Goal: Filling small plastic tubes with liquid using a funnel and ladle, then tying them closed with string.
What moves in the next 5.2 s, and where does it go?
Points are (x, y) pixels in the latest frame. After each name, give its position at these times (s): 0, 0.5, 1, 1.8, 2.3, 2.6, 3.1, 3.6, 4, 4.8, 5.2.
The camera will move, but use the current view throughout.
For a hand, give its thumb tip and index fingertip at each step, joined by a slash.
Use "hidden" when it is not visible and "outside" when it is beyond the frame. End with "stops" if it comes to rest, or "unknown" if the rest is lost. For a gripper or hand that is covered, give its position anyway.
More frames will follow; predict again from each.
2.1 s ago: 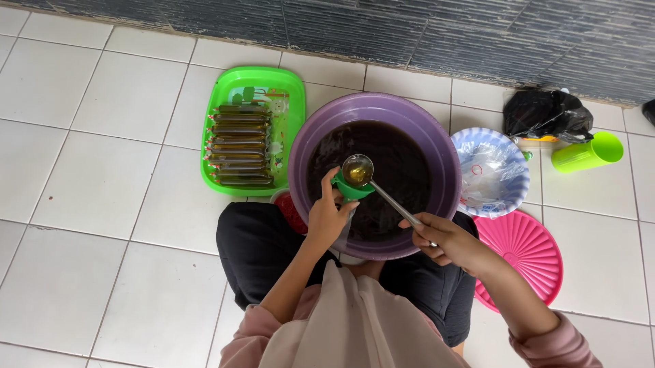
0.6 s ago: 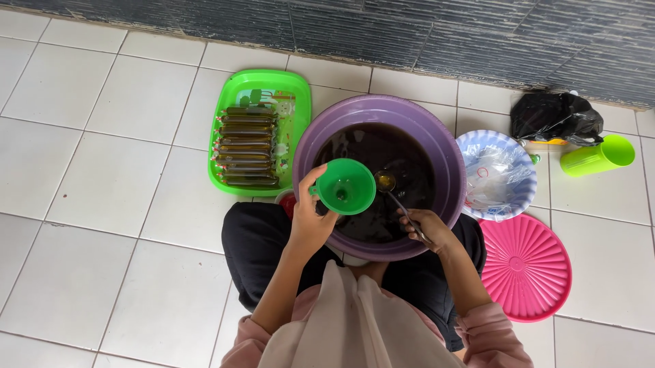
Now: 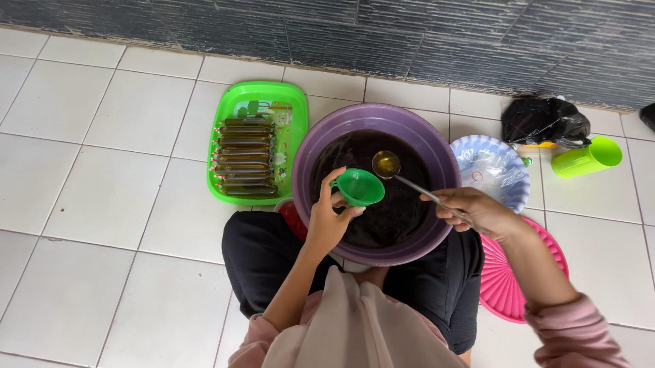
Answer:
green plastic funnel: (359, 188) (382, 162) (384, 160) (362, 167) (361, 170) (360, 172) (357, 172) (352, 170) (340, 160) (364, 158) (358, 147)
metal ladle: (420, 190) (442, 180) (439, 177) (412, 204) (401, 214) (399, 216) (401, 215) (402, 215) (428, 190) (431, 168) (437, 154)
clear plastic tube bag: hidden (374, 196) (370, 198) (354, 202) (352, 203) (351, 203) (350, 204) (348, 201) (354, 199) (363, 195) (353, 184)
left hand: (362, 208)/(341, 171) (386, 182)/(368, 138) (380, 174)/(362, 134) (361, 178)/(341, 144) (359, 181)/(340, 148) (359, 183)/(340, 147) (357, 185)/(337, 150) (355, 185)/(332, 150) (341, 181)/(320, 154) (372, 175)/(347, 136) (367, 168)/(341, 127)
right hand: (442, 201)/(424, 199) (472, 203)/(443, 194) (477, 241)/(463, 200) (418, 219)/(417, 212) (410, 223)/(406, 218) (409, 225)/(404, 220) (413, 223)/(409, 218) (419, 223)/(412, 218) (461, 203)/(441, 195) (475, 195)/(453, 166) (483, 186)/(460, 155)

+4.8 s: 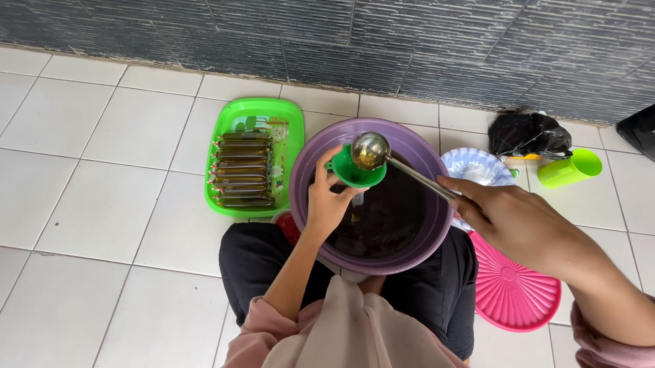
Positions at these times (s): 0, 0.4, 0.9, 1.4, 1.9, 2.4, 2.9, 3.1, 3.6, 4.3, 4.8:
green plastic funnel: (356, 171) (351, 161) (352, 160) (354, 159) (358, 171) (359, 174) (365, 165) (363, 162) (386, 172) (515, 252) (527, 277)
metal ladle: (420, 179) (425, 166) (418, 158) (455, 174) (414, 221) (436, 189) (425, 186) (425, 189) (463, 199) (486, 305) (490, 311)
clear plastic tube bag: (356, 206) (347, 195) (348, 189) (352, 188) (353, 202) (355, 200) (357, 198) hidden hidden hidden hidden
left hand: (364, 187)/(340, 150) (359, 181)/(335, 142) (357, 179)/(334, 140) (360, 176)/(337, 137) (363, 188)/(343, 149) (360, 190)/(345, 155) (368, 183)/(348, 141) (364, 181)/(345, 141) (387, 188)/(370, 144) (512, 249)/(520, 235) (521, 262)/(527, 262)
right hand: (460, 203)/(440, 177) (468, 196)/(446, 167) (459, 206)/(442, 167) (461, 217)/(465, 200) (423, 235)/(421, 233) (462, 212)/(449, 200) (446, 236)/(443, 200) (446, 238)/(443, 211) (469, 251)/(477, 228) (482, 320)/(486, 316) (557, 295)/(566, 291)

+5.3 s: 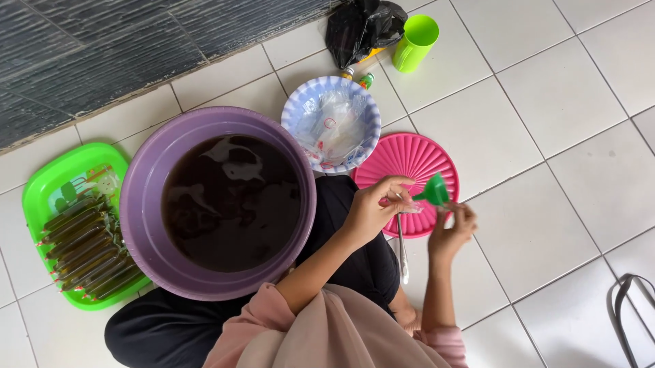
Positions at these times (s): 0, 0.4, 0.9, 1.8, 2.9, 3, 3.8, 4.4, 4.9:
green plastic funnel: (434, 191) (419, 215) stops
clear plastic tube bag: (405, 205) (400, 207) (309, 231) (103, 358) (180, 342) (177, 330) (186, 348) (168, 358) (128, 357)
left hand: (417, 207)/(416, 182) (406, 205)/(402, 189) (309, 242)/(299, 231) (112, 355)/(114, 345) (138, 321)/(156, 328) (139, 331)/(155, 332) (141, 325)/(158, 331) (106, 352)/(127, 353) (82, 358)/(102, 357)
right hand: (439, 206)/(444, 207) (417, 213)/(424, 203) (308, 226)/(309, 220) (98, 348)/(100, 343) (210, 349)/(170, 300) (186, 330)/(182, 307) (180, 312)/(152, 319) (155, 359)/(160, 366) (198, 286)/(194, 278)

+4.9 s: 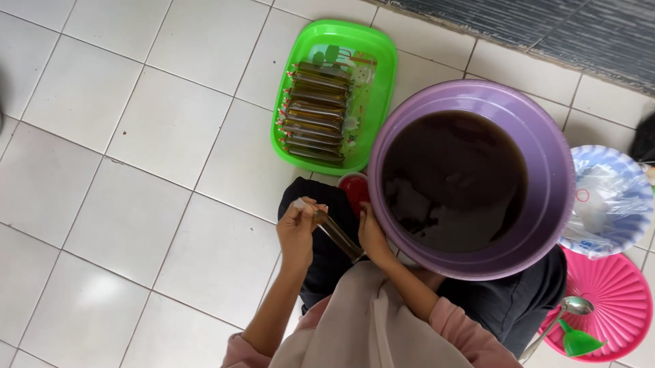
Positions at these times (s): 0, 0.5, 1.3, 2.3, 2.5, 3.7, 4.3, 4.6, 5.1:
clear plastic tube bag: (335, 233) (337, 234) (391, 254) (574, 262) outside outside outside (574, 324) (576, 285)
red rubber band tie: hidden hidden (384, 222) hidden hidden hidden hidden (542, 316) hidden
left hand: (307, 203)/(316, 214) (328, 206)/(331, 216) (378, 217)/(380, 227) (552, 241)/(556, 250) (586, 296)/(567, 307) outside/(634, 366) (628, 326)/(613, 330) (594, 299)/(590, 302) (585, 295)/(577, 298)
right hand: (362, 212)/(360, 203) (350, 193)/(357, 195) (393, 222)/(392, 224) (584, 344)/(533, 340) (523, 282)/(510, 294) (495, 349)/(479, 339) (495, 276)/(491, 268) outside (584, 312)/(539, 307)

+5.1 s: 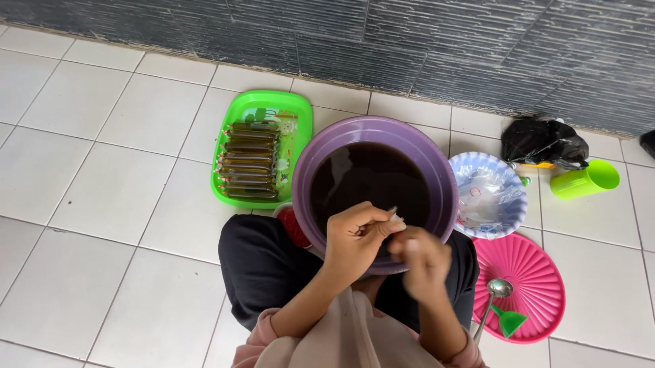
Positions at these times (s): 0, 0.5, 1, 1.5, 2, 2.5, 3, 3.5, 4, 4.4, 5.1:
clear plastic tube bag: (393, 217) (387, 215) (389, 224) (387, 217) (349, 240) (368, 206) (364, 227) (359, 233) (358, 229) (363, 205) (391, 242)
red rubber band tie: hidden hidden hidden (384, 222) (367, 219) (379, 202) (364, 223) (361, 220) (358, 217) (356, 214) (396, 219)
left hand: (400, 222)/(396, 226) (373, 213)/(384, 205) (383, 218)/(386, 221) (385, 224)/(404, 230) (347, 190)/(355, 200) (351, 191)/(355, 199) (374, 205)/(370, 215) (377, 219)/(367, 218) (376, 234)/(380, 220) (359, 194)/(357, 199) (384, 229)/(390, 238)
right hand: (412, 240)/(394, 252) (364, 252)/(367, 215) (372, 243)/(361, 232) (368, 244)/(366, 247) (392, 240)/(377, 249) (406, 207)/(391, 192) (355, 222)/(356, 225) (375, 224)/(375, 225) (371, 225)/(365, 222) (363, 233)/(362, 233) (395, 209)/(409, 181)

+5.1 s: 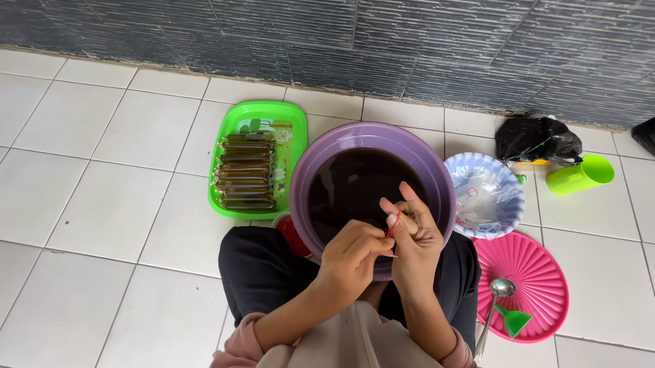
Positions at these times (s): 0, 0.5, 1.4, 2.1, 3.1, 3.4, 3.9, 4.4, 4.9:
clear plastic tube bag: (389, 249) (384, 226) (393, 231) (398, 282) (374, 259) (376, 247) (374, 245) (373, 243) (380, 245)
red rubber band tie: (394, 225) (399, 219) (396, 224) (392, 256) (382, 232) (376, 228) (381, 226) (385, 224) (385, 231)
left hand: (382, 237)/(388, 245) (379, 226)/(368, 218) (398, 232)/(399, 213) (391, 247)/(386, 252) (360, 232)/(360, 227) (368, 233)/(362, 227) (365, 232)/(359, 226) (359, 222)/(350, 204) (381, 236)/(380, 232)
right hand: (392, 216)/(405, 187) (390, 221)/(416, 214) (427, 245)/(422, 201) (419, 252)/(416, 275) (400, 241)/(408, 201) (395, 244)/(387, 229) (383, 239)/(379, 229) (414, 244)/(421, 239) (404, 235)/(412, 232)

